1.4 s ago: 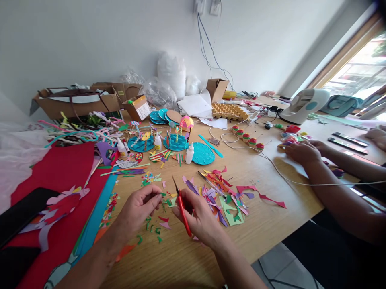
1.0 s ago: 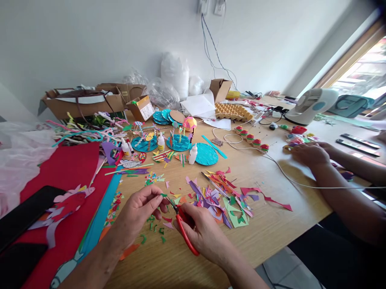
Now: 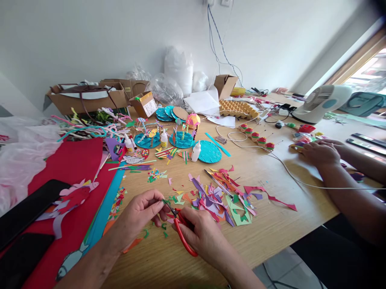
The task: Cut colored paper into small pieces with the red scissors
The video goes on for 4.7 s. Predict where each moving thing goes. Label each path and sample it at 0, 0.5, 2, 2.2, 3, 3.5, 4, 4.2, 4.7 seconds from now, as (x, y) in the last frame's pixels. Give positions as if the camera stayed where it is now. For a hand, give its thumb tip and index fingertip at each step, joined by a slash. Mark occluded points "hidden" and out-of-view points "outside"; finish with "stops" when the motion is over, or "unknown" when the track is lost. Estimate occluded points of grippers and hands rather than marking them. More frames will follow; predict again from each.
red-handled scissors: (178, 224) (177, 202) (179, 190) (178, 190) (177, 217) (177, 219) (175, 222) (176, 224) (178, 226)
small green paper piece: (166, 202) (164, 206) (164, 194) (164, 195) (159, 195) (160, 196) (158, 199) (152, 199) (134, 190)
left hand: (167, 203)/(166, 209) (163, 208)/(164, 211) (162, 197)/(163, 204) (162, 198)/(161, 204) (161, 198)/(157, 202) (163, 199)/(159, 202) (161, 203)/(157, 206) (155, 201)/(151, 203) (134, 191)/(133, 195)
right hand: (177, 223)/(185, 230) (170, 210)/(171, 205) (164, 196)/(172, 193) (164, 197)/(172, 195) (172, 214)/(182, 222) (172, 218)/(182, 225) (173, 222)/(182, 230) (172, 223)/(181, 234) (176, 222)/(181, 231)

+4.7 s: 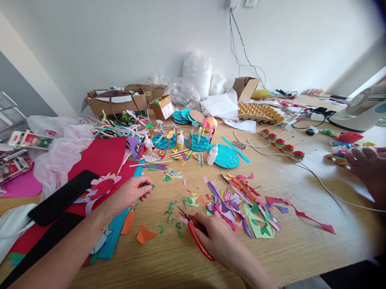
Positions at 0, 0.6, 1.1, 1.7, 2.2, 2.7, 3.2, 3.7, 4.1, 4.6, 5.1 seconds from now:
red-handled scissors: (192, 227) (198, 231) (223, 222) (272, 220) (290, 215) (276, 214) (258, 202) (261, 198) (251, 198) (215, 191) (219, 187)
curved dark green paper scrap: hidden hidden hidden hidden hidden hidden hidden hidden hidden (209, 213) (208, 201)
left hand: (153, 187)/(152, 191) (137, 187)/(137, 193) (167, 205)/(174, 208) (193, 204)/(199, 204) (205, 212)/(211, 208) (206, 204)/(209, 207) (206, 216)/(209, 223) (198, 210)/(200, 216) (195, 204)/(198, 208) (207, 199)/(213, 202) (207, 197)/(204, 199)
right hand: (191, 223)/(195, 233) (197, 227)/(205, 238) (217, 216)/(227, 231) (259, 216)/(257, 220) (266, 208)/(269, 211) (277, 224)/(277, 219) (262, 212)/(256, 204) (268, 210)/(262, 205) (254, 207)/(257, 208) (218, 197)/(221, 199) (214, 196)/(216, 191)

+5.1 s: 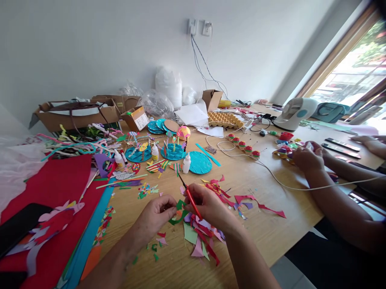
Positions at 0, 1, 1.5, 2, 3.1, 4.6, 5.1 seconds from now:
red-handled scissors: (190, 197) (187, 213) (174, 221) (167, 224) (177, 231) (175, 213) (171, 212)
curved dark green paper scrap: (178, 216) (182, 247) (182, 247) (182, 247) (182, 247) (182, 247) hidden
small green paper piece: hidden (160, 204) (151, 197) (153, 200) (158, 208) (161, 220) (158, 214)
left hand: (179, 210)/(176, 213) (158, 204)/(155, 212) (150, 202)/(151, 203) (152, 206)/(151, 207) (156, 209)/(158, 211) (162, 213)/(164, 204) (159, 218)/(156, 224)
right hand: (186, 207)/(187, 202) (187, 219)/(190, 219) (171, 227)/(179, 229) (167, 223)/(174, 229) (175, 230)/(183, 238) (159, 230)/(169, 221) (157, 225)/(167, 220)

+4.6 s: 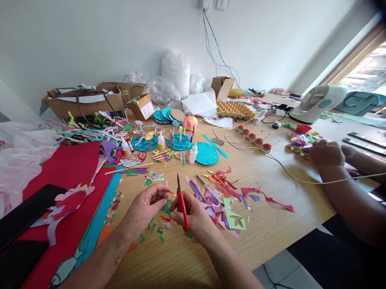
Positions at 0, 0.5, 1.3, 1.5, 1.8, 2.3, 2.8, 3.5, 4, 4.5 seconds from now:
red-handled scissors: (181, 201) (177, 199) (172, 228) (171, 229) (174, 208) (174, 200) (165, 223) (165, 222) (166, 223) (167, 225)
small green paper piece: (167, 206) (165, 200) (157, 208) (156, 212) (158, 206) (158, 202) (154, 194) (157, 194) (157, 197) (155, 198)
left hand: (169, 200)/(171, 191) (165, 204)/(163, 210) (158, 212)/(154, 212) (157, 214)/(153, 215) (157, 203)/(155, 206) (160, 204)/(158, 210) (155, 194)/(156, 202) (158, 196)/(160, 201) (158, 197)/(159, 202) (155, 198)/(155, 205)
right hand: (166, 215)/(175, 208) (164, 210)/(174, 207) (171, 228)/(179, 235) (170, 229)/(179, 236) (160, 221)/(170, 216) (161, 210)/(169, 208) (162, 222)/(169, 228) (160, 218)/(168, 225) (162, 218)/(171, 227) (164, 222)/(174, 231)

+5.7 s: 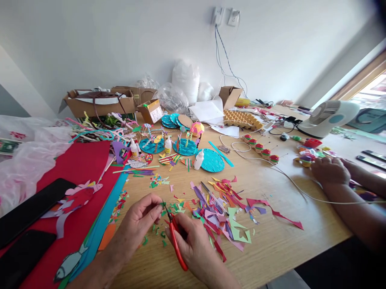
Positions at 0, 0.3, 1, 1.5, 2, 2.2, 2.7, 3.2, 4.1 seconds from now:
red-handled scissors: (173, 231) (173, 231) (173, 232) (174, 233) (174, 233) (174, 233) (173, 233) (172, 234) (170, 249)
small green paper piece: (163, 205) (162, 206) (159, 205) (163, 208) (162, 208) (162, 207) (160, 207) (158, 207) (154, 183)
left hand: (162, 205)/(163, 212) (161, 205)/(161, 212) (158, 204)/(159, 210) (162, 208)/(164, 214) (161, 209)/(162, 213) (160, 208)/(161, 214) (159, 208)/(159, 213) (156, 206)/(157, 212) (149, 183)/(150, 187)
right hand: (170, 228)/(179, 239) (169, 228)/(180, 241) (170, 231)/(178, 241) (170, 231)/(178, 241) (170, 230)/(180, 241) (170, 232)/(179, 242) (169, 232)/(179, 242) (169, 233)/(179, 244) (172, 249)/(179, 259)

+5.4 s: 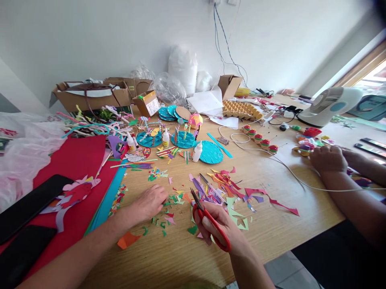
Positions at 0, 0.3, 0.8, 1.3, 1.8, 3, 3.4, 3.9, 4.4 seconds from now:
red-handled scissors: (204, 214) (201, 213) (199, 213) (198, 214) (186, 197) (179, 207) (171, 212) (172, 214) (172, 215)
small green paper piece: hidden hidden hidden (167, 201) (167, 197) (160, 187) (162, 188) (162, 189) (163, 192)
left hand: (160, 203)/(164, 207) (157, 201)/(164, 205) (164, 203)/(165, 206) (163, 201)/(164, 207) (167, 197)/(165, 195) (161, 190)/(162, 198) (162, 191)/(165, 196) (164, 192)/(169, 196) (165, 194)/(168, 201)
right hand: (200, 218)/(202, 226) (198, 218)/(200, 225) (196, 218)/(198, 226) (195, 218)/(198, 227) (171, 209)/(179, 203) (169, 206)/(174, 209) (166, 213)/(174, 217) (167, 213)/(173, 219) (167, 213)/(175, 224)

